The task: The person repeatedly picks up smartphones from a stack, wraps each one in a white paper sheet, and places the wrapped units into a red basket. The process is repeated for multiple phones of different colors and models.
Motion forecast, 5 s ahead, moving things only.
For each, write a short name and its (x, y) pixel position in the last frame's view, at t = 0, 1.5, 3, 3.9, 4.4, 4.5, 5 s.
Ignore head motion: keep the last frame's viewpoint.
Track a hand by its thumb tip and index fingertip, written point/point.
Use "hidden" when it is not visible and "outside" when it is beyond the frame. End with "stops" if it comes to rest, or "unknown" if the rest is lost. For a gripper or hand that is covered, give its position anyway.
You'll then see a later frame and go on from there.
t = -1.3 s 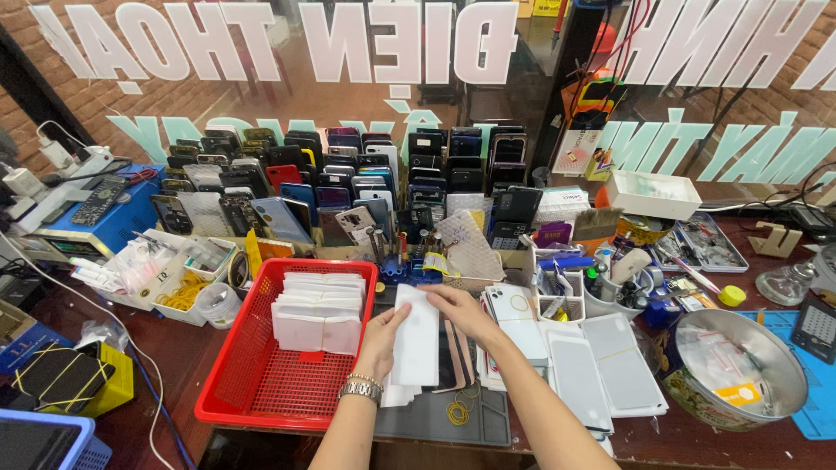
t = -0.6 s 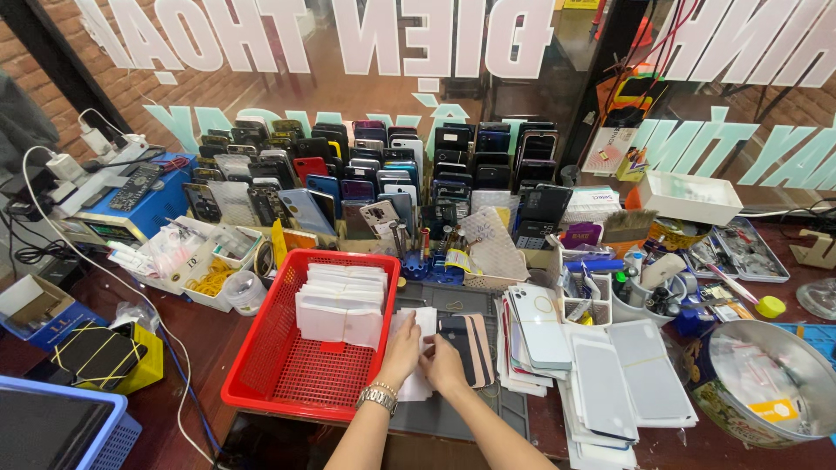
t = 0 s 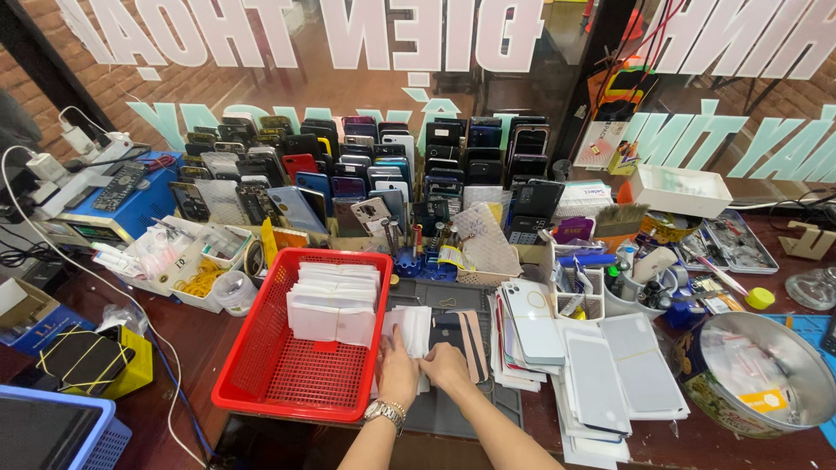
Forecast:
white paper sleeve: (415, 337) (420, 341) (438, 330) (442, 319) (451, 301) (443, 312) (409, 344)
black phone back panel: (447, 337) (455, 344) (474, 253) (443, 320) (452, 302) (444, 312) hidden
left hand: (414, 363)/(393, 327) (411, 317)/(412, 314) (443, 314)/(444, 312) (435, 290)/(444, 292) (407, 283)/(401, 274) (394, 282)/(397, 278) (405, 332)/(404, 318)
right hand: (419, 361)/(430, 362) (445, 358)/(470, 323) (485, 262)/(489, 253) (457, 270)/(448, 264) (458, 308)/(462, 299) (454, 314)/(458, 306) (431, 336)/(434, 336)

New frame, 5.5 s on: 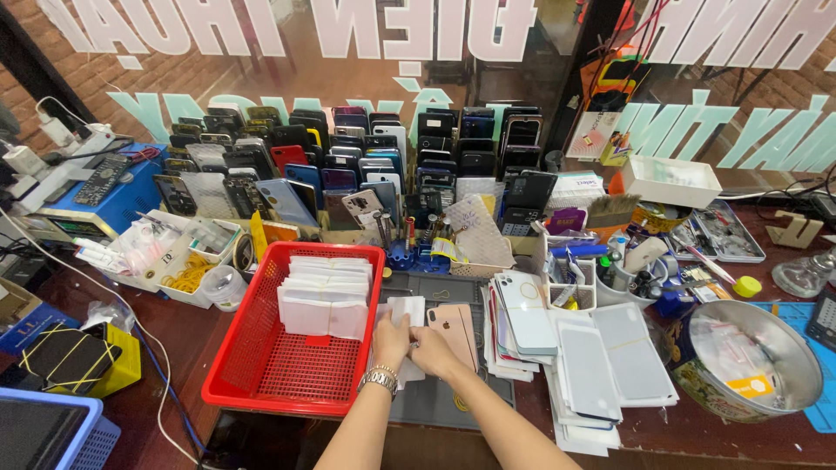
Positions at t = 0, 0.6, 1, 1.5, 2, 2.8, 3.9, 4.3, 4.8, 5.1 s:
white paper sleeve: (410, 332) (408, 322) (405, 324) (422, 318) (426, 334) (424, 324) (381, 340) (383, 338) hidden hidden
rose gold phone back panel: (453, 336) (452, 338) (454, 330) (452, 246) (452, 261) (424, 327) (381, 341) hidden hidden hidden
white paper sleeve: hidden hidden hidden hidden hidden hidden (406, 333) (409, 333) (404, 312) (404, 319)
left hand: (406, 314)/(390, 310) (399, 298)/(404, 296) (405, 298)/(408, 297) (429, 312)/(429, 308) (422, 303)/(432, 308) (414, 292)/(423, 295) (395, 345)/(390, 332) (403, 326)/(395, 322) (403, 297)/(406, 295) (401, 296)/(404, 293)
right hand: (406, 344)/(405, 337) (436, 338)/(464, 306) (455, 306)/(463, 301) (465, 252)/(469, 234) (463, 258)/(463, 237) (447, 266)/(432, 272) (409, 360)/(424, 361) (421, 331)/(421, 329) (438, 340)/(464, 317) (436, 354)/(464, 319)

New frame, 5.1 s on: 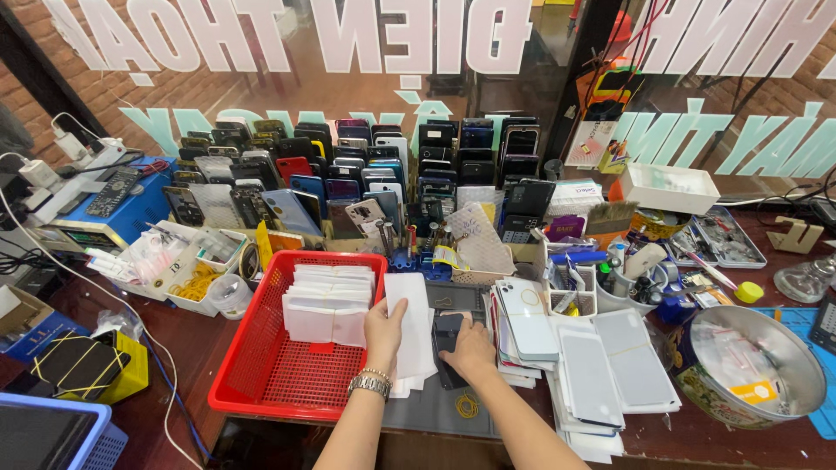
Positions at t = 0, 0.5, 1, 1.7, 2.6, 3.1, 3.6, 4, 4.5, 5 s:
white paper sleeve: (409, 324) (410, 333) (427, 335) (432, 344) (413, 340) (387, 345) hidden hidden hidden hidden
black phone back panel: (451, 349) (447, 342) (466, 249) (447, 280) hidden hidden hidden hidden hidden hidden
white paper sleeve: hidden hidden hidden hidden hidden (413, 341) (407, 332) (411, 327) (400, 325) (418, 321)
black phone back panel: hidden hidden (450, 356) (450, 356) (450, 356) (450, 356) (450, 356) (447, 349) (437, 346) (462, 252)
left hand: (406, 300)/(409, 298) (409, 307)/(411, 309) (438, 320)/(436, 315) (437, 314)/(444, 318) (411, 313)/(407, 298) (397, 336)/(398, 326) (412, 312)/(410, 316) (414, 313)/(399, 335) (397, 304)/(397, 309) (427, 315)/(426, 314)
right hand: (441, 359)/(468, 324) (451, 340)/(463, 328) (476, 254)/(480, 243) (464, 263)/(464, 242) (414, 342)/(417, 338) (421, 343)/(432, 343) (417, 326)/(419, 327) (438, 355)/(462, 329) (433, 361)/(453, 330) (474, 259)/(478, 252)

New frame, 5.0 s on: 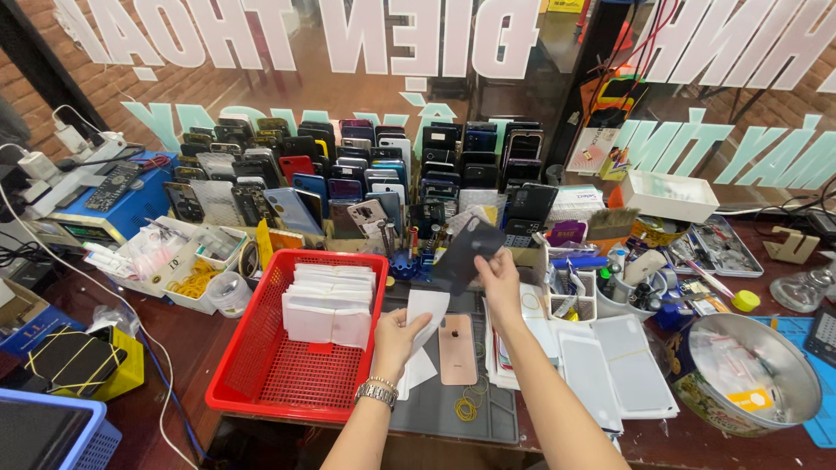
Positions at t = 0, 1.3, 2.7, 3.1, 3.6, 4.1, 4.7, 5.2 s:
white paper sleeve: (421, 322) (425, 331) (392, 353) (400, 371) hidden hidden hidden hidden
black phone back panel: (468, 255) (428, 332) hidden hidden hidden hidden hidden hidden
white paper sleeve: hidden hidden (423, 338) (414, 330) (408, 347) (417, 345) (420, 338) (439, 334)
rose gold phone back panel: (457, 349) (457, 349) (457, 349) (468, 339) (462, 333) (465, 300) stops
left hand: (430, 316)/(428, 315) (421, 299)/(427, 303) (397, 324)/(403, 326) (410, 315)/(408, 308) (407, 330)/(407, 326) (422, 322)/(420, 319) (428, 315)/(419, 310) (438, 308)/(440, 305)
right hand: (477, 262)/(481, 255) (441, 280)/(434, 287) (424, 330)/(427, 323) (446, 324)/(465, 316) (454, 334)/(464, 321) (456, 305)/(452, 297) (457, 306)/(447, 304) (461, 304)/(447, 303)

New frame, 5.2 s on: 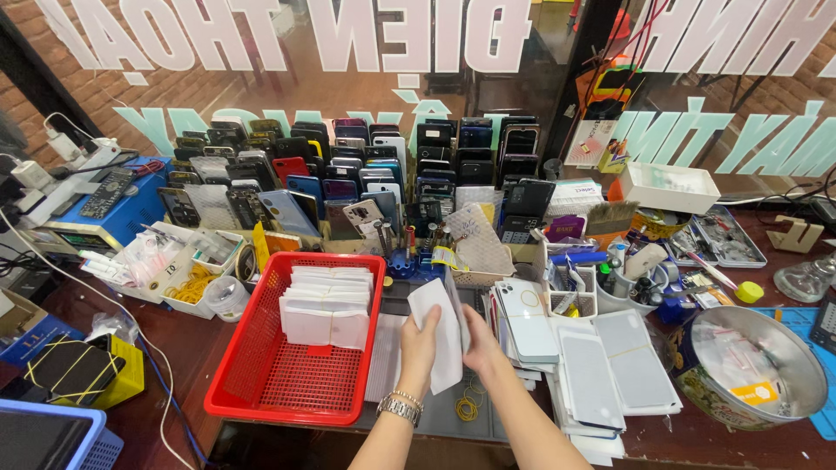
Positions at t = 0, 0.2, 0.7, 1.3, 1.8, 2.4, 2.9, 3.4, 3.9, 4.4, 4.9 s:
rose gold phone back panel: (457, 311) (465, 312) (449, 305) (453, 309) (486, 256) (462, 268) (462, 261) (468, 254) (456, 265) (446, 284) (446, 290)
left hand: (436, 308)/(437, 306) (432, 309)/(436, 305) (443, 318)/(439, 314) (438, 324)/(435, 317) (447, 326)/(445, 325) (442, 319)/(450, 322) (446, 321)/(451, 328) (443, 315)/(450, 325) (439, 309)/(447, 321) (436, 298)/(442, 311) (441, 306)/(448, 304)
right hand: (460, 304)/(445, 303) (463, 302)/(449, 300) (453, 299)/(457, 277) (459, 301)/(457, 291) (499, 259)/(501, 245) (474, 267)/(473, 257) (475, 261)/(473, 252) (480, 256)/(481, 242) (469, 265)/(467, 255) (454, 277)/(454, 256) (457, 268)/(456, 243)

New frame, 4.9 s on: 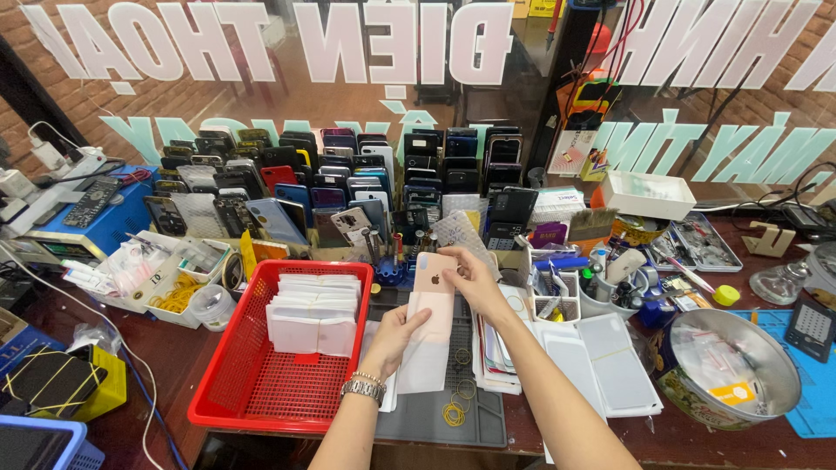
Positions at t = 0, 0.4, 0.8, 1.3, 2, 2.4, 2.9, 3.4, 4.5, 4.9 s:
white paper sleeve: (426, 342) (421, 341) (437, 315) (400, 359) (406, 359) (409, 359) (409, 352) (413, 333) (405, 351) (411, 346)
rose gold phone back panel: (432, 296) (421, 343) (437, 318) (400, 359) (406, 359) (409, 359) (409, 352) (413, 336) (405, 355) (411, 350)
stack of sleeved phone panels: (379, 363) (379, 363) (378, 364) (377, 364) (386, 363) (393, 364) (409, 352) (413, 333) (405, 350) (411, 345)
left hand: (428, 313)/(435, 310) (411, 302)/(418, 303) (401, 322)/(393, 313) (389, 358)/(365, 347) (391, 355)/(369, 348) (391, 355)/(362, 351) (410, 354)/(393, 345) (416, 353)/(405, 325) (403, 337)/(414, 339) (410, 333)/(422, 336)
right hand: (443, 274)/(442, 250) (430, 293)/(423, 283) (440, 323)/(438, 318) (407, 366)/(410, 355) (414, 360)/(416, 354) (417, 359)/(421, 352) (418, 355)/(420, 334) (423, 359)/(428, 326) (457, 345)/(459, 338) (436, 327)/(442, 323)

